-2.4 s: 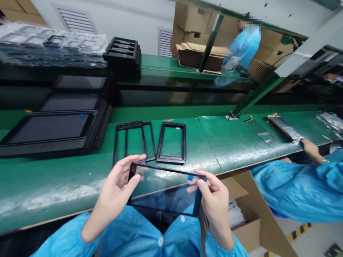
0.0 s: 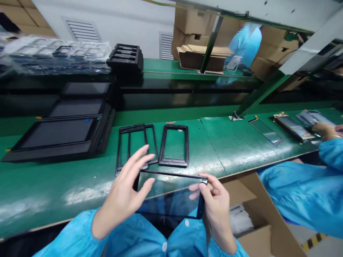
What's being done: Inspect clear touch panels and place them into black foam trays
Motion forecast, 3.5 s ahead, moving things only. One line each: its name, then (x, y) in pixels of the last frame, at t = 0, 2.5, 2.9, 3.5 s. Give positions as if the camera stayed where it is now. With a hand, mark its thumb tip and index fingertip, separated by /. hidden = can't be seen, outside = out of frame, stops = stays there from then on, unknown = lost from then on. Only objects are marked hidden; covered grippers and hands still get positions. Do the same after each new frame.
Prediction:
black-framed touch panel with blue sticker: (169, 195) (51, 133) stops
clear touch panel with yellow ribbon cable: (266, 131) (224, 163) (213, 179) (157, 209)
black plastic bezel frame: (132, 148) (130, 147) (137, 166) (150, 173)
left hand: (155, 177)/(158, 159) (124, 128)/(122, 125) (119, 144)/(121, 132) (134, 168)/(134, 153)
right hand: (199, 180)/(197, 175) (224, 182)/(225, 173) (223, 179)/(231, 164) (184, 181)/(187, 165)

